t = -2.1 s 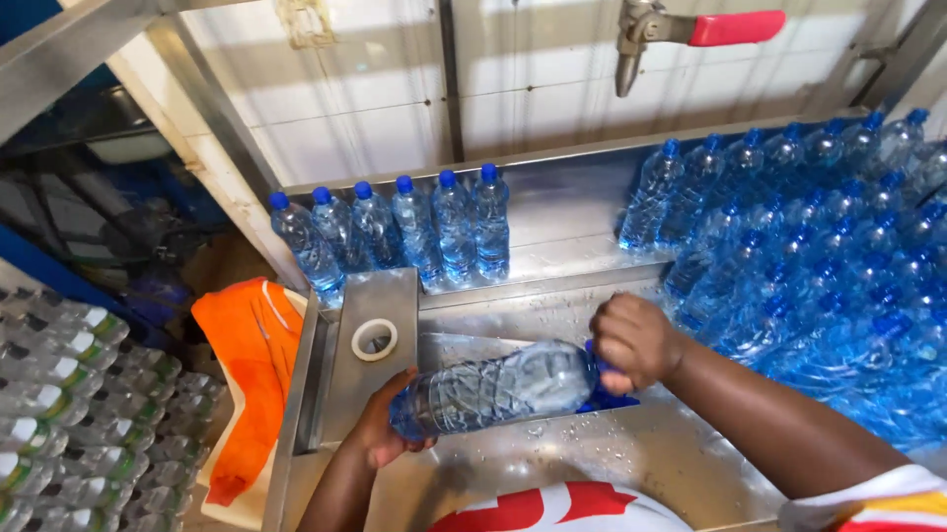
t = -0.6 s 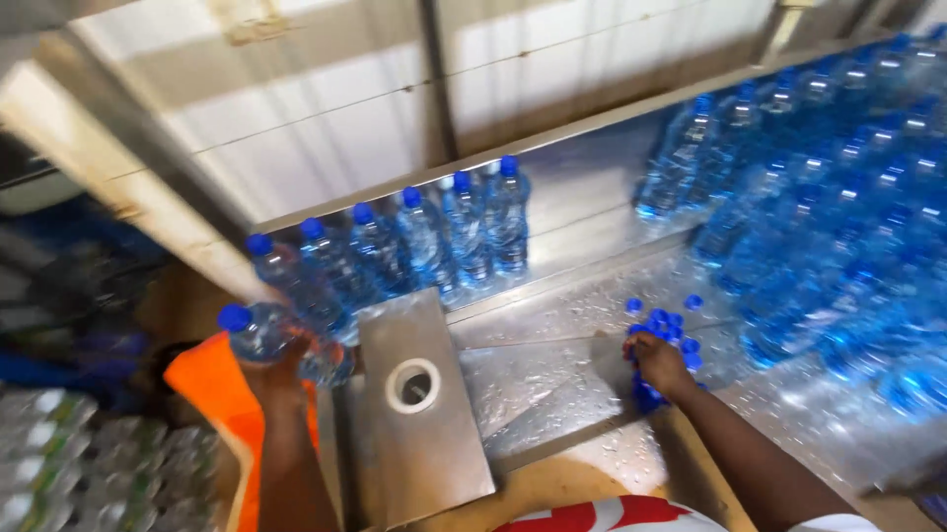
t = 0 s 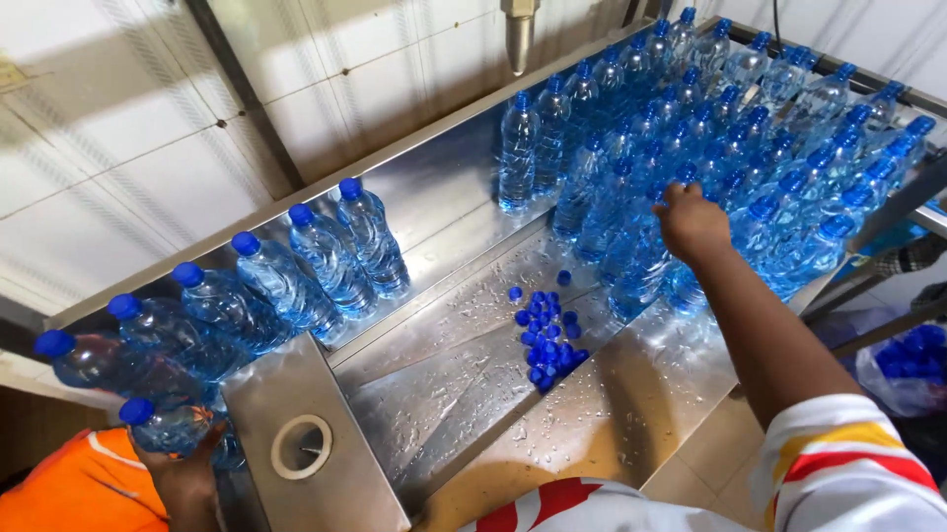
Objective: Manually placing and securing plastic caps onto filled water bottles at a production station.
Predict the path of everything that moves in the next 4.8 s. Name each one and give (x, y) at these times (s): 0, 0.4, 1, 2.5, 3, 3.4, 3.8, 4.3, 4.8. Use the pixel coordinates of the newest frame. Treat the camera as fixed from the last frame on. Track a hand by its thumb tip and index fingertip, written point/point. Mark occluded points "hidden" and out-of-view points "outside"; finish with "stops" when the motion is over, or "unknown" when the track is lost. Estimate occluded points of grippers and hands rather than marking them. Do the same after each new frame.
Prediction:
filled clear blue water bottle: (642, 266) (633, 287) (532, 376) (529, 396) (513, 414) (410, 506) outside (193, 474) (200, 493)
blue plastic bottle cap: hidden hidden (616, 328) (609, 310) (575, 323) (460, 396) outside (138, 472) (154, 492)
left hand: (225, 416)/(133, 410) (189, 462)/(156, 486) (436, 393)/(426, 376) (397, 428)/(408, 419) (398, 452)/(412, 450) outside outside/(177, 516) (251, 437)/(201, 458) (247, 480)/(203, 487)
right hand: (657, 203)/(669, 196) (630, 224)/(627, 253) (586, 291)/(560, 295) (556, 292)/(552, 289) (523, 274)/(549, 296) (407, 352)/(460, 367) outside/(221, 530) (520, 346)/(522, 337) (515, 386)/(510, 371)

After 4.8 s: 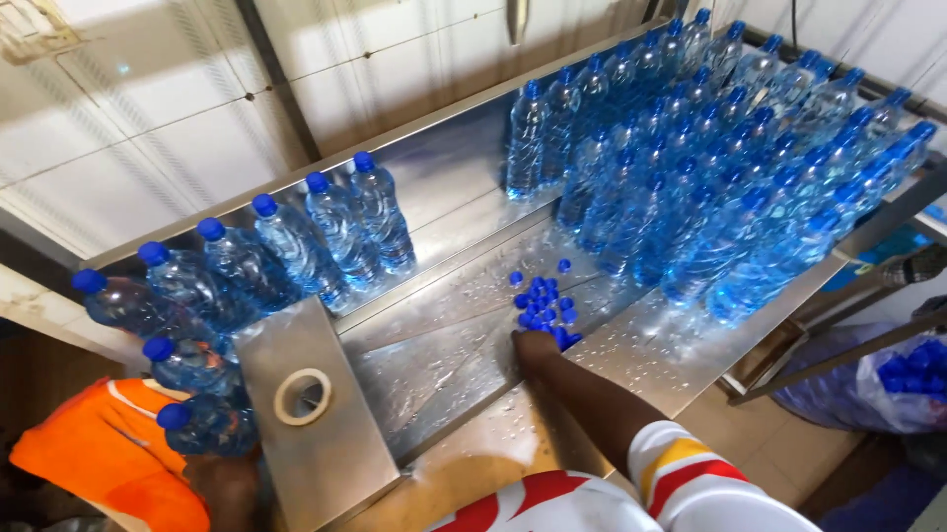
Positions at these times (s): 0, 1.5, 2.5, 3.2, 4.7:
filled clear blue water bottle: hidden (588, 322) (449, 397) (239, 493) hidden
blue plastic bottle cap: hidden (654, 249) (513, 314) (202, 481) hidden
left hand: (257, 424)/(216, 428) (488, 357)/(495, 352) (352, 447)/(366, 439) (291, 481)/(221, 485) (381, 358)/(338, 363)
right hand: (522, 360)/(517, 346) (644, 240)/(617, 230) (512, 295)/(518, 307) (200, 517)/(185, 483) (782, 205)/(788, 200)

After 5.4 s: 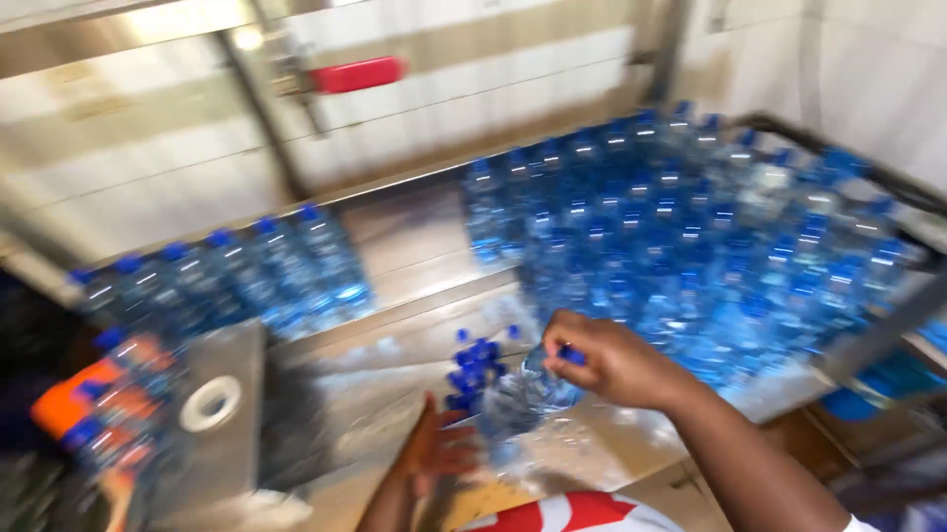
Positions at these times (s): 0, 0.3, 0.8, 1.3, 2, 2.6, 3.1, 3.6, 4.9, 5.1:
filled clear blue water bottle: (525, 396) (404, 392) (274, 438) (179, 493) (84, 523) (109, 526) (139, 504) hidden (107, 496) (107, 496)
filled clear blue water bottle: hidden hidden hidden hidden hidden hidden hidden hidden (443, 384) (372, 398)
blue plastic bottle cap: (571, 355) (431, 364) (297, 374) (102, 472) outside (25, 527) (96, 495) hidden (51, 490) (51, 490)
blue plastic bottle cap: hidden hidden hidden hidden hidden hidden hidden (536, 331) (496, 318) (437, 333)
left hand: (426, 394)/(467, 415) (341, 408)/(343, 398) (234, 459)/(259, 453) (167, 492)/(212, 484) (205, 515)/(141, 508) (190, 515)/(189, 503) outside unknown
right hand: (548, 368)/(552, 363) (491, 314)/(478, 303) (385, 363)/(389, 329) (308, 394)/(323, 390) (54, 498)/(67, 482) (133, 517)/(110, 480) (470, 393)/(467, 376) (537, 336)/(533, 335) (511, 312)/(497, 322) (463, 334)/(452, 329)

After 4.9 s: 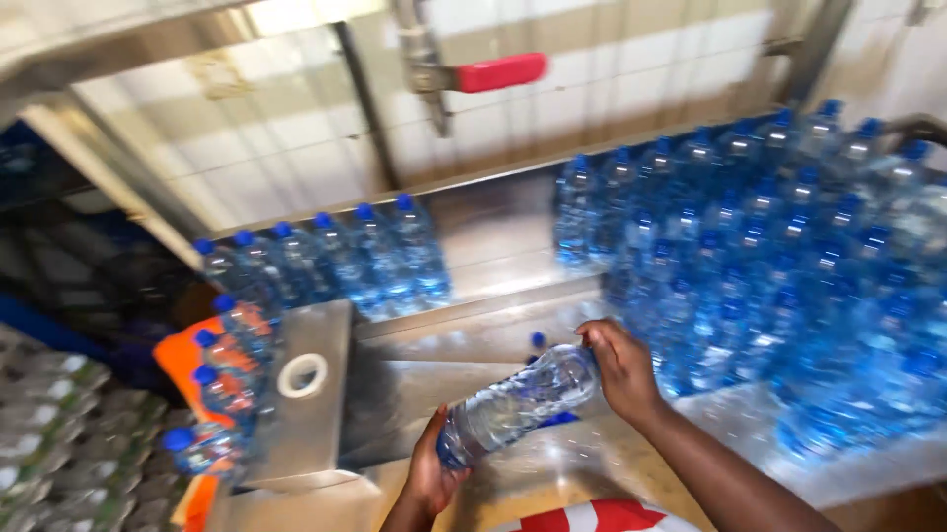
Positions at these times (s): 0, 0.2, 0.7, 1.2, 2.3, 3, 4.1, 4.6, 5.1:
filled clear blue water bottle: (518, 402) (442, 404) (382, 403) (402, 392) (257, 281) (245, 286) stops
filled clear blue water bottle: hidden hidden hidden hidden hidden hidden (677, 406) (519, 457) (506, 459)
blue plastic bottle cap: (590, 350) (518, 353) (449, 354) hidden (213, 236) (198, 240) stops
left hand: (443, 405)/(465, 417) (380, 415)/(384, 405) (342, 417)/(346, 413) (393, 437)/(377, 379) (306, 294)/(237, 286) (379, 373)/(356, 362) (560, 423)/(552, 392) (550, 463)/(513, 406) (484, 442)/(498, 419)
right hand: (595, 334)/(578, 341) (539, 347)/(526, 339) (481, 337)/(488, 361) (515, 337)/(512, 373) (551, 394)/(548, 390) (560, 377)/(565, 372) (661, 354)/(667, 357) (498, 429)/(493, 419) (490, 409)/(500, 409)

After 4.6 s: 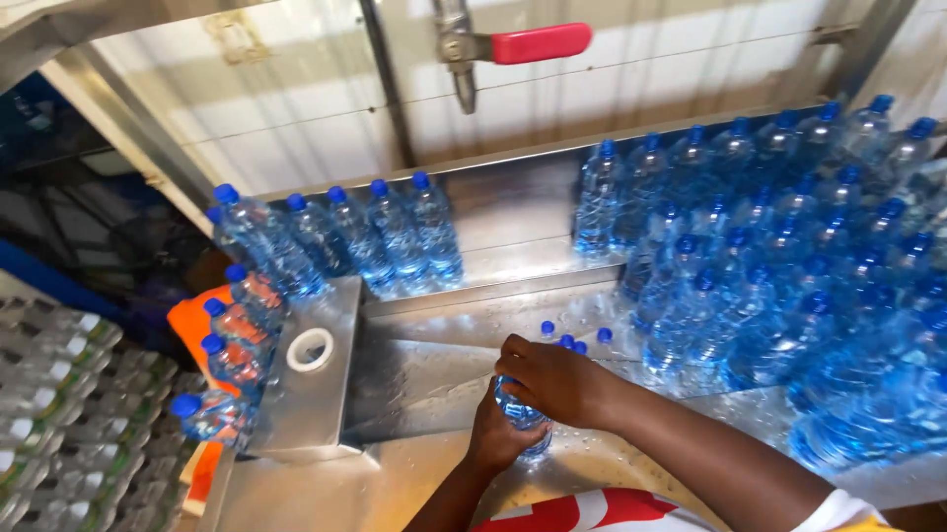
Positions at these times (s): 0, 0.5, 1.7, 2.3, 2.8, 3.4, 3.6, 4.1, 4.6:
filled clear blue water bottle: (524, 414) (510, 418) (403, 371) (306, 320) (245, 269) (252, 274) stops
blue plastic bottle cap: hidden hidden (452, 343) (302, 285) (172, 234) (204, 226) (202, 225) (194, 226) (194, 226)
left hand: (553, 427)/(520, 371) (489, 404)/(504, 384) (356, 365)/(369, 365) (351, 380)/(296, 348) (331, 283)/(276, 283) (305, 284)/(254, 284) (306, 291)/(242, 297) (419, 338)/(369, 329) (483, 370)/(467, 358)
right hand: (505, 388)/(501, 379) (498, 370)/(507, 372) (487, 311)/(494, 321) (393, 231)/(406, 255) (239, 250)/(252, 221) (576, 378)/(576, 373) (561, 380)/(555, 383) (624, 337)/(613, 343) (673, 266)/(675, 258)

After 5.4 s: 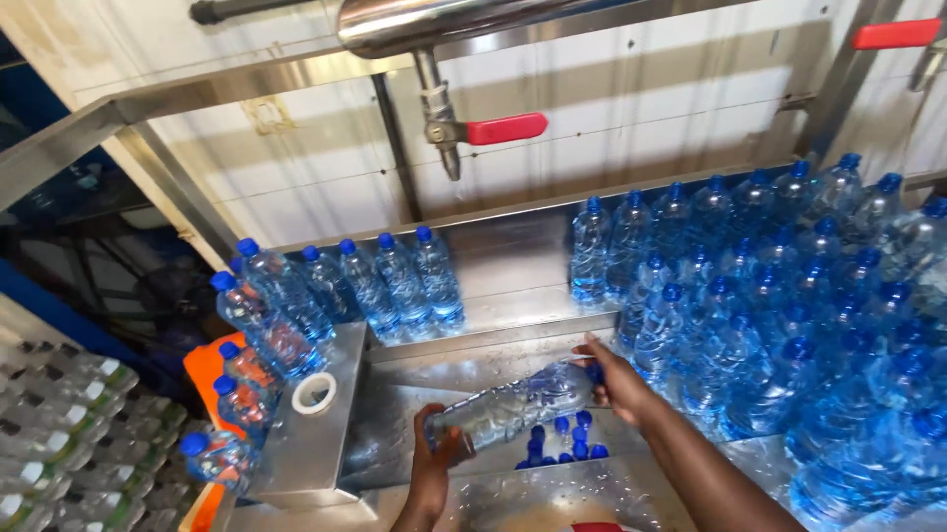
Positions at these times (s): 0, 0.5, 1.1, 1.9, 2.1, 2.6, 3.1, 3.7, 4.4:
filled clear blue water bottle: (511, 409) (473, 423) (438, 411) (334, 304) (316, 304) stops
filled clear blue water bottle: hidden hidden hidden hidden hidden hidden hidden (659, 347) (569, 384)
blue plastic bottle cap: (595, 374) (537, 379) (507, 376) (311, 257) (282, 255) stops
left hand: (452, 429)/(441, 415) (398, 437)/(401, 432) (381, 432)/(369, 412) (391, 406)/(365, 375) (388, 408)/(362, 377) (373, 433)/(332, 391) (357, 430)/(334, 395) (470, 440)/(446, 402) (458, 418)/(479, 428)
right hand: (587, 340)/(570, 355) (542, 370)/(532, 370) (516, 353)/(525, 377) (327, 258)/(342, 260) (314, 282)/(346, 245) (502, 426)/(504, 405) (577, 450)/(566, 436) (675, 302)/(666, 282) (585, 356)/(580, 344)

